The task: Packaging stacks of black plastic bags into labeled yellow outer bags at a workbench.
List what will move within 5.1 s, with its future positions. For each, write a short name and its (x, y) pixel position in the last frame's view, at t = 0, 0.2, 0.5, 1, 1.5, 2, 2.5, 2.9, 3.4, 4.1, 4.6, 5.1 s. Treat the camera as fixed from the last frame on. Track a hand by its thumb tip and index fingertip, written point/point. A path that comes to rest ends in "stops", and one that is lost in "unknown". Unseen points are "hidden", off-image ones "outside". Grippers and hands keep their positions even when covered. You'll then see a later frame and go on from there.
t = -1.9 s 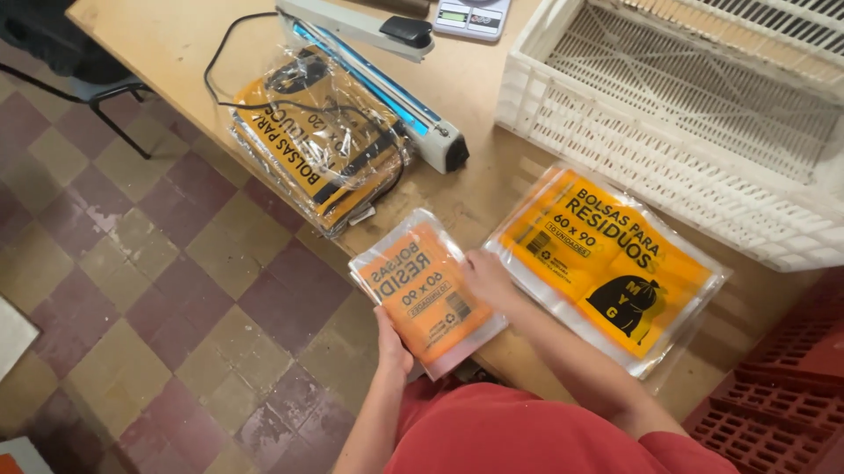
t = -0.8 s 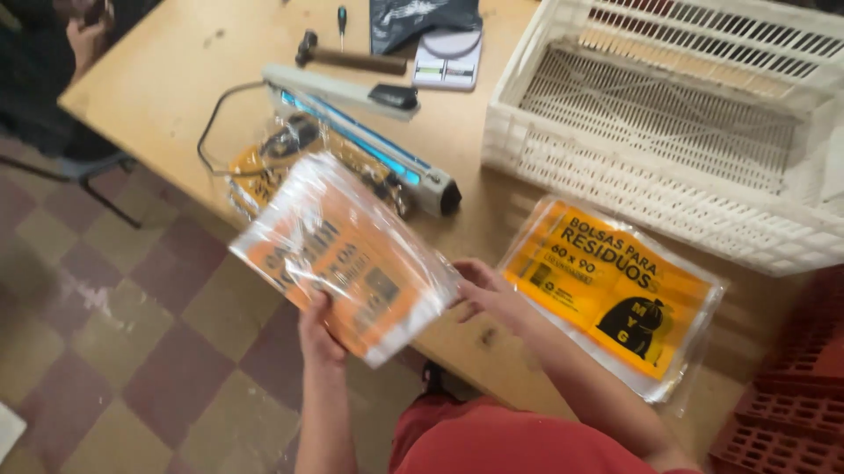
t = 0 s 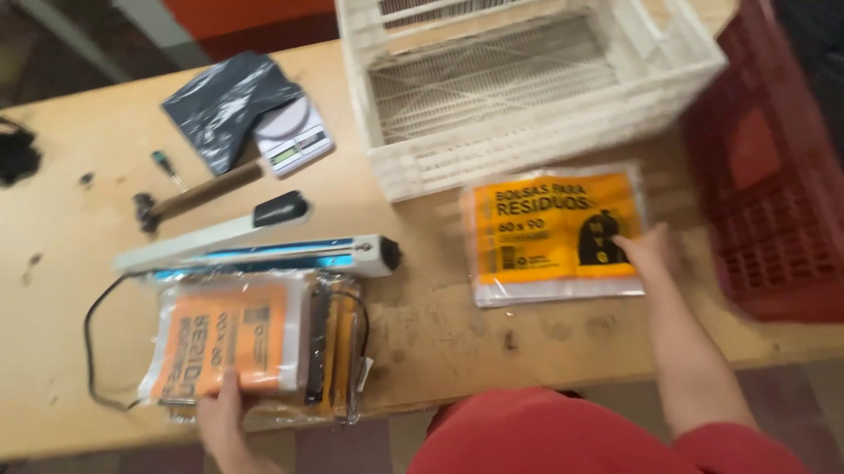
folded bunch of orange-yellow printed outer bags: (231, 340) (231, 342) (281, 312) stops
flat stack of yellow printed outer bags: (557, 234) (547, 237) (522, 253) (498, 273) (502, 248) stops
left hand: (233, 369)/(233, 392) (232, 378)/(216, 404) (244, 371)/(225, 389) (432, 328)/(419, 317) (625, 295)/(616, 280) outside outside outside outside outside outside outside
right hand: (611, 240)/(655, 235) (601, 247)/(628, 246) (574, 276)/(577, 268) (569, 306)/(575, 303) outside outside outside outside outside outside outside outside

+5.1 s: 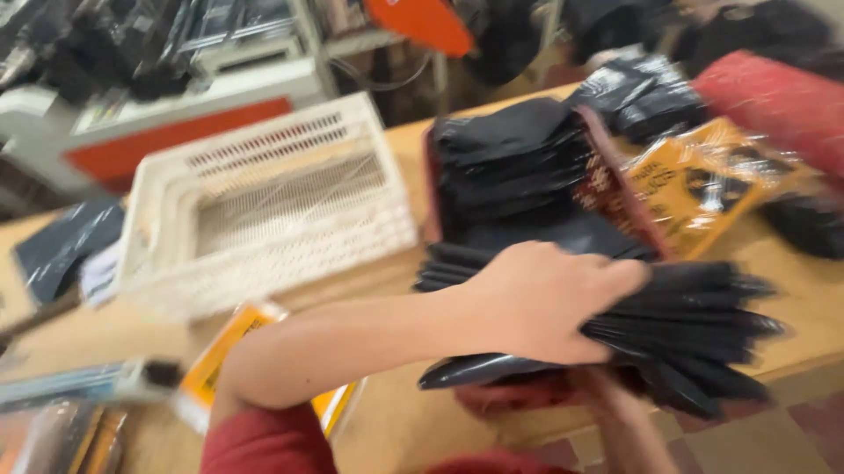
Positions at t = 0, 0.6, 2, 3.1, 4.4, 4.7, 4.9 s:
thick stack of folded black bags: (607, 316) (272, 366) (388, 293) stops
thick stack of folded black bags: hidden (549, 267) (549, 267) (564, 268) (572, 267) (604, 288) (602, 294)
left hand: (600, 352)/(613, 289) (231, 361)/(220, 307) (494, 239)/(501, 229) (540, 202)/(524, 210) (571, 243)/(561, 217) (574, 322)/(596, 275) (577, 356)/(606, 298)
right hand: (573, 328)/(555, 297) (330, 362)/(361, 253) (510, 320)/(519, 274) (531, 345)/(568, 365) unknown

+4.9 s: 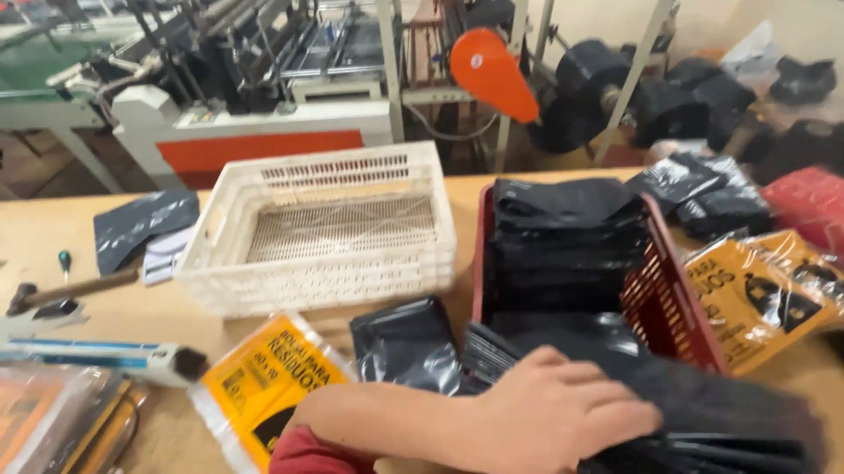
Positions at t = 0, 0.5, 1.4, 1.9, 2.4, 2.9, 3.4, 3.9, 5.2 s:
red plastic crate: (596, 309) (596, 309) (577, 337) (565, 338) (576, 326) (619, 328) stops
thick stack of folded black bags: (646, 408) (385, 309) (393, 337) (409, 330) stops
folded black bag bundle: hidden hidden hidden hidden hidden hidden (412, 318) (375, 345) (329, 449)
left hand: (614, 472)/(652, 417) (334, 324)/(313, 288) (360, 332)/(349, 336) unknown
right hand: (571, 440)/(586, 379) (437, 366)/(488, 288) (442, 419)/(475, 408) (505, 435)/(535, 467) (592, 445)/(625, 469) (468, 435)/(468, 434) (404, 394)/(398, 371) (348, 413)/(347, 403) (366, 426)/(369, 419)

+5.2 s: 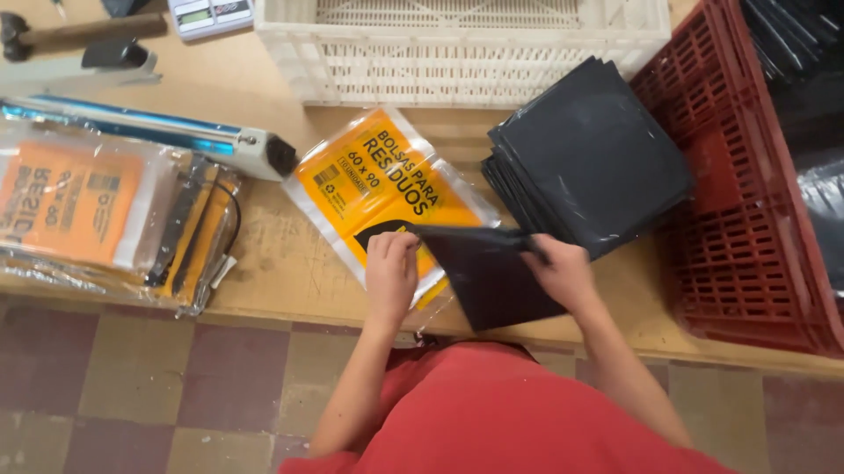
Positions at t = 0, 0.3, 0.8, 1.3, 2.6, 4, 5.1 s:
folded black bag bundle: (494, 274) (552, 282) (515, 320) (485, 295) (470, 300) (428, 292) (398, 55)
single yellow printed outer bag: (385, 200) (385, 200) (396, 201) (391, 199) (392, 193) (396, 226) (405, 21)
left hand: (412, 245)/(417, 243) (425, 281)/(420, 269) (422, 254)/(416, 254) (415, 240)/(418, 241) (408, 225)/(410, 233) (370, 295)/(364, 287) (328, 3)/outside
right hand: (521, 254)/(527, 248) (599, 275)/(596, 274) (551, 295)/(549, 298) (521, 278)/(522, 285) (502, 280)/(503, 289) (463, 232)/(468, 241) (543, 216)/(548, 211)

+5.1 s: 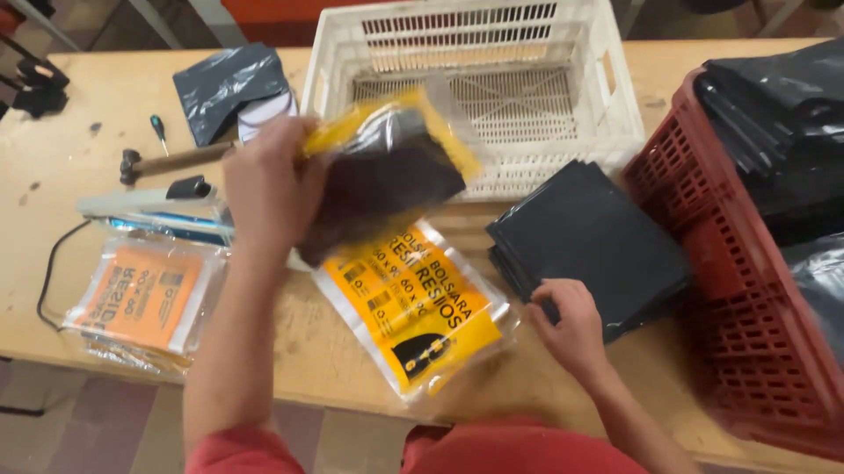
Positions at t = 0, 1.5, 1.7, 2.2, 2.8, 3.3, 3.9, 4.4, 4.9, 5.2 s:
single yellow printed outer bag: (389, 158) (396, 123) stops
folded black bag bundle: (589, 245) (500, 306) (470, 346) (536, 339) (506, 382) (506, 385) (518, 388) (507, 386) (469, 399) (462, 378)
single yellow printed outer bag: (425, 313) (425, 313) (425, 313) (425, 313) (406, 304) (403, 305) (404, 311) (408, 308) (406, 306) (404, 300)
left hand: (323, 158)/(318, 134) (405, 265)/(447, 282) (443, 307)/(441, 296) (433, 359)/(433, 354) (427, 320)/(429, 322) (442, 330)/(428, 315) (437, 332)/(432, 328) (436, 323)/(436, 325) (436, 324)/(435, 322) (420, 335)/(424, 327)
right hand: (531, 305)/(535, 301) (492, 377)/(478, 368) (481, 386)/(471, 359) (587, 335)/(582, 324) (553, 369)/(547, 361) (553, 368)/(547, 356) (562, 374)/(555, 364) (549, 370)/(545, 363) (490, 362)/(486, 354) (486, 304)/(496, 300)

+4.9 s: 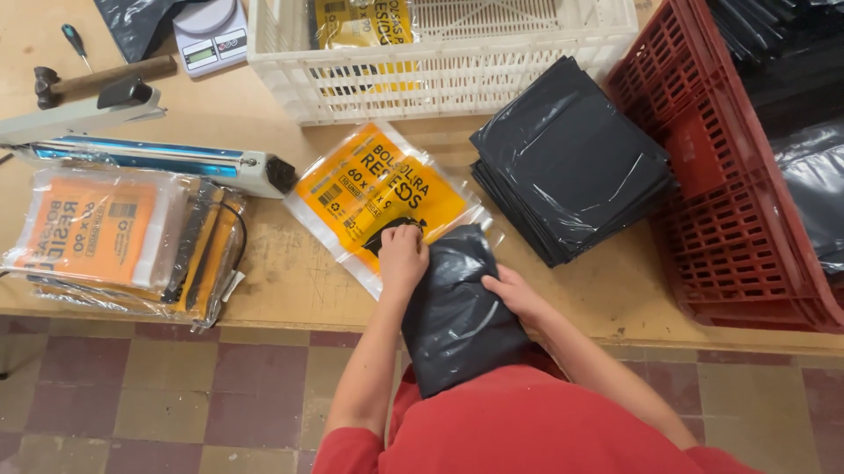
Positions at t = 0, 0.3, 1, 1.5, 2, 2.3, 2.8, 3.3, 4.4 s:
folded black bag bundle: (459, 311) (451, 294) (451, 287) (442, 295) (432, 283) hidden hidden hidden hidden
single yellow printed outer bag: (396, 211) (392, 210) (411, 249) (408, 254) (425, 252) (454, 236) outside outside (444, 26)
folded black bag bundle: hidden hidden hidden hidden hidden hidden (578, 161) (578, 161) (476, 277)
left hand: (421, 245)/(420, 243) (405, 257)/(409, 248) (407, 342)/(412, 332) (397, 340)/(397, 329) (364, 310)/(365, 305) (389, 261)/(400, 242) outside outside (450, 255)/(457, 240)
right hand: (478, 277)/(473, 270) (470, 225)/(479, 221) (501, 259)/(505, 261) (478, 249)/(481, 250) (489, 243)/(490, 259) (474, 250)/(484, 268) (569, 242)/(573, 231) (547, 254)/(564, 234) (493, 272)/(517, 230)

